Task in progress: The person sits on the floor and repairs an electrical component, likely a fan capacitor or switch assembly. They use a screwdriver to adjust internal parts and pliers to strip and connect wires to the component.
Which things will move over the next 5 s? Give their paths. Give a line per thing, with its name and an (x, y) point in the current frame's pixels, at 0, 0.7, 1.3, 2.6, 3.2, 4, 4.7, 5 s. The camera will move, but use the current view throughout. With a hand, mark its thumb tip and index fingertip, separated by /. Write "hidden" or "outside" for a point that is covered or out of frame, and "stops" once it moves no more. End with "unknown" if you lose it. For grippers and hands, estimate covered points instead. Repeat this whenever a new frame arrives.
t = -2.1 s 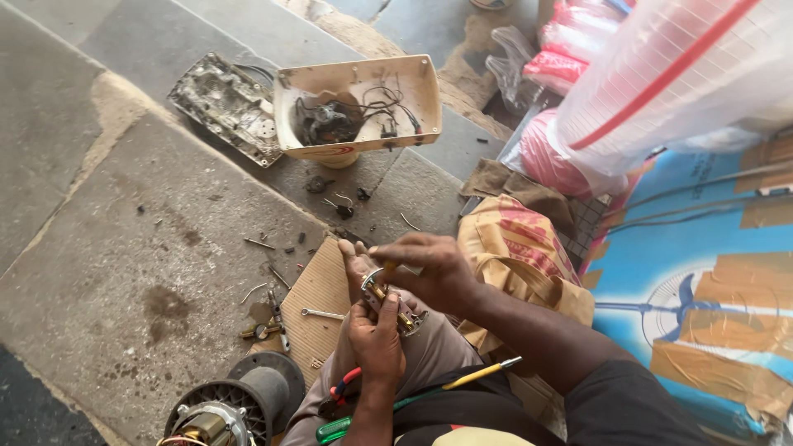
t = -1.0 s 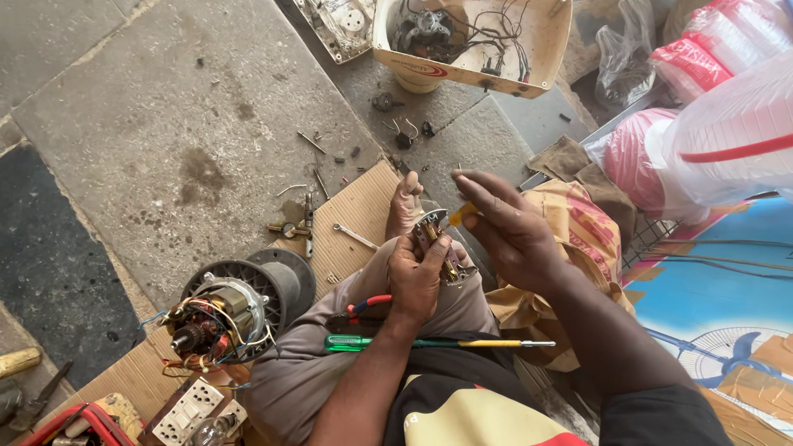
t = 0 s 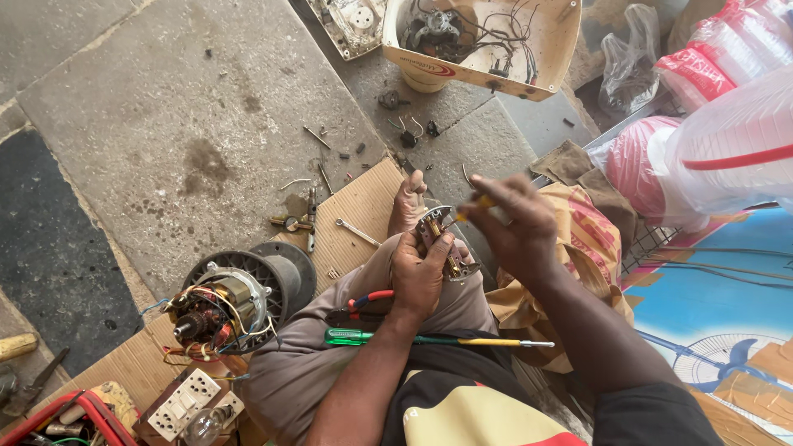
metal motor bracket with brass brush holders: (445, 244) (444, 246) (436, 245) (437, 292) (419, 273) (425, 275) (429, 274) (433, 276)
small yellow-handled screwdriver: (472, 208) (473, 208) (482, 228) (462, 297) (475, 307) (463, 311) (466, 306) (470, 307)
left hand: (448, 236)/(443, 229) (448, 236)/(445, 228) (442, 232)/(435, 212) (441, 291)/(439, 273) (435, 273)/(429, 249) (396, 248)/(419, 235) (402, 247)/(425, 236) (408, 248)/(431, 239)
right hand: (466, 214)/(467, 176) (469, 213)/(472, 170) (504, 240)/(497, 222) (472, 301)/(473, 296) (501, 318)/(490, 306) (464, 326)/(458, 306) (466, 323)/(460, 304) (476, 304)/(480, 316)

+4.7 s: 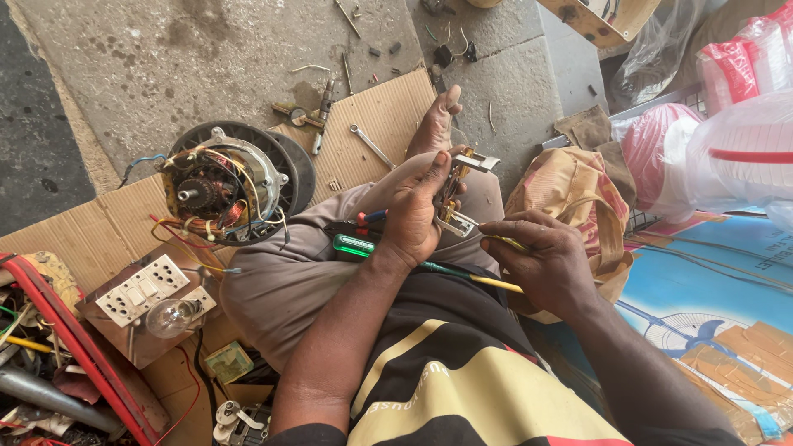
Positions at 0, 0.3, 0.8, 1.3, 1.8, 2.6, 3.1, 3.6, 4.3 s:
metal motor bracket with brass brush holders: (458, 193) (461, 196) (464, 186) (513, 197) (509, 199) (506, 201) (505, 196) (505, 203) (498, 187)
small yellow-handled screwdriver: (491, 232) (483, 237) (494, 221) (531, 228) (526, 227) (518, 236) (521, 226) (502, 225) (501, 211)
left hand: (440, 157)/(463, 153) (445, 161)/(468, 158) (446, 168)/(461, 153) (510, 172)/(524, 161) (500, 179)/(510, 169) (499, 182)/(513, 172) (498, 175)/(508, 165) (501, 172)/(508, 191) (497, 155)/(503, 176)
right hand: (487, 248)/(485, 228) (493, 234)/(489, 247) (502, 235)/(501, 217) (544, 236)/(539, 241) (538, 234)/(535, 231) (533, 236)/(527, 249) (537, 220)/(528, 239) (510, 251)/(505, 230) (508, 232)/(505, 213)

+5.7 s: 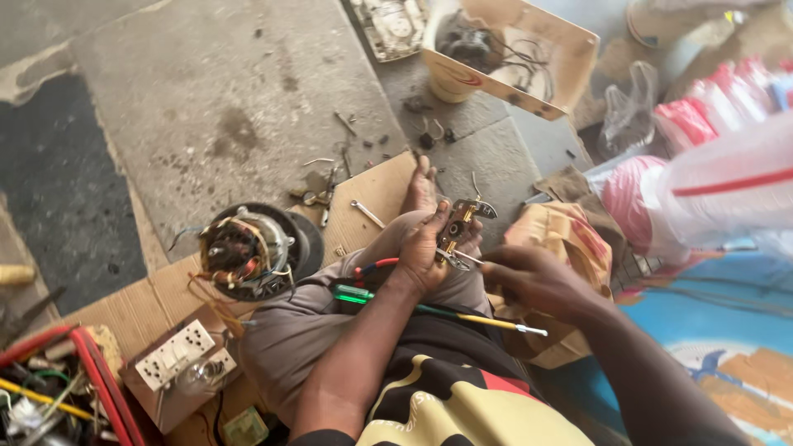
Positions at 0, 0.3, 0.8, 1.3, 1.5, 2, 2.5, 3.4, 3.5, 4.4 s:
metal motor bracket with brass brush holders: (460, 232) (389, 234) (345, 243) (359, 263) (362, 225) (290, 180) (302, 187) (305, 193) stops
small yellow-handled screwdriver: (478, 261) (485, 208) (357, 209) (374, 234) (392, 207) (319, 214) (316, 219) (310, 227) stops
red and blue handled pliers: (364, 273) (364, 273) (364, 273) (364, 273) (364, 273) (364, 273) (364, 273) (364, 273) (357, 266) (372, 238)
black motor lead wire: (289, 282) (289, 282) (289, 282) hidden hidden hidden hidden (296, 280) (293, 271) (318, 254)
left hand: (443, 199)/(464, 203) (376, 208)/(417, 197) (340, 231)/(390, 244) (317, 316)/(314, 302) (241, 316)/(235, 305) (293, 259)/(280, 240) (291, 260)/(284, 247) (303, 293)/(301, 289) (301, 278)/(305, 272) (291, 248)/(303, 235)
right hand: (488, 266)/(482, 271) (501, 223)/(503, 212) (400, 208)/(391, 228) (413, 246)/(409, 255) (414, 208)/(423, 216) (316, 183)/(319, 201) (321, 193)/(336, 196) (377, 264)/(390, 259) (372, 275)/(372, 262) (400, 248)/(388, 232)

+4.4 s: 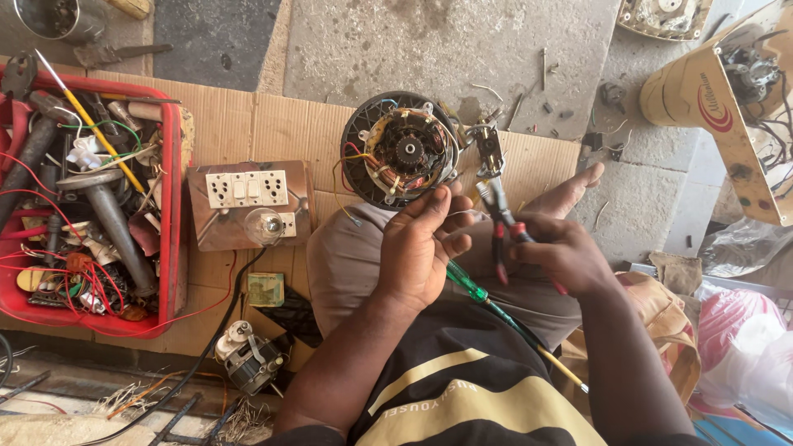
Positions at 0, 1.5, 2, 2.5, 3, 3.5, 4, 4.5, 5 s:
red and blue handled pliers: (507, 229) (529, 231) (483, 255) (430, 273) (424, 270) (425, 272) (439, 264) (444, 255) (446, 254)
black motor lead wire: (456, 214) hidden hidden (404, 217) (396, 229) (398, 233) hidden hidden hidden
left hand: (440, 195)/(456, 187) (464, 202)/(454, 207) (417, 188)/(418, 169) (386, 230)/(385, 220) (387, 241)/(386, 235) (391, 250)/(391, 242) (400, 239)/(392, 229) (409, 237)/(415, 237) (411, 235)/(415, 235)
right hand: (520, 254)/(513, 226) (519, 261)/(505, 238) (478, 294)/(459, 278) (461, 336)/(438, 331) (455, 338)/(439, 330) (449, 340)/(439, 333) (453, 313)/(438, 299) (455, 288)/(435, 271) (453, 279)/(438, 273)

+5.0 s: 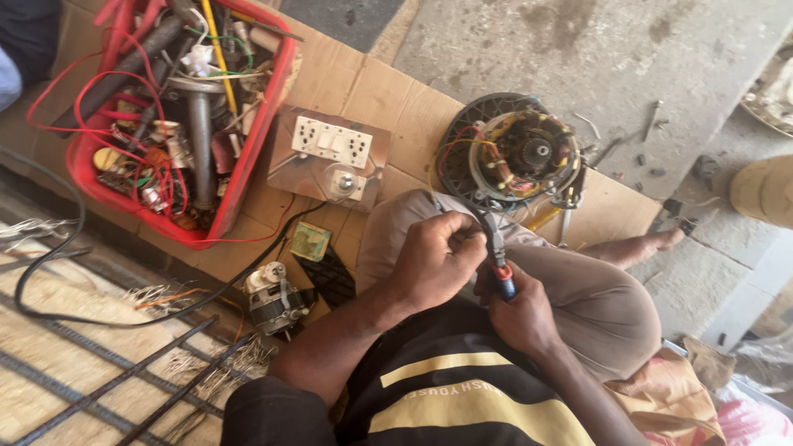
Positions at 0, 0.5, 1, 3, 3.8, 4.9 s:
red and blue handled pliers: (501, 268) (492, 271) (487, 270) (441, 248) (544, 269) (577, 252)
left hand: (481, 238)/(483, 239) (476, 244)/(478, 246) (476, 240)/(471, 243) (367, 195)/(369, 192) (193, 183)/(200, 190) (514, 111)/(512, 87)
right hand: (493, 294)/(481, 284) (485, 295)/(478, 293) (481, 291)/(478, 293) (450, 287)/(441, 246) (547, 303)/(535, 266) (574, 296)/(555, 259)

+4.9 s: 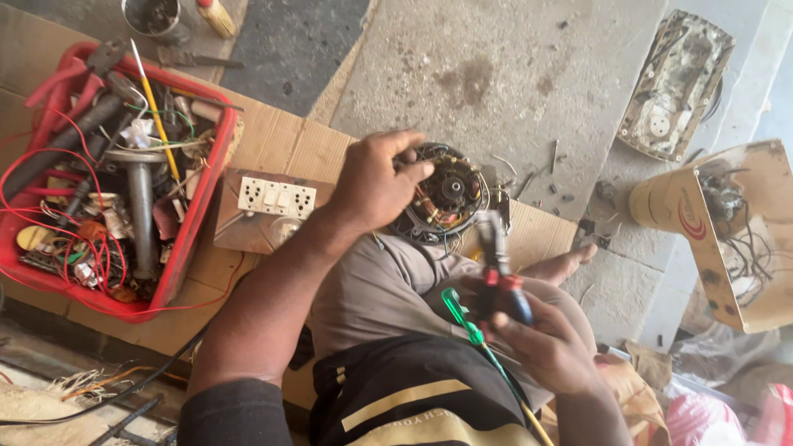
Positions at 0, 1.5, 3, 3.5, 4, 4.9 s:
red and blue handled pliers: (501, 276) (443, 211) (437, 199) (435, 203) (429, 216) (407, 262)
left hand: (427, 163)/(422, 144) (409, 150)/(407, 149) (411, 154)/(407, 153) (412, 152)/(410, 151) (413, 161)/(411, 157) (220, 216)/(214, 204)
right hand: (503, 316)/(485, 286) (457, 236)/(435, 248) (441, 226)/(419, 241) (435, 271)/(415, 252) (417, 279)/(404, 261) (431, 325)/(394, 285)

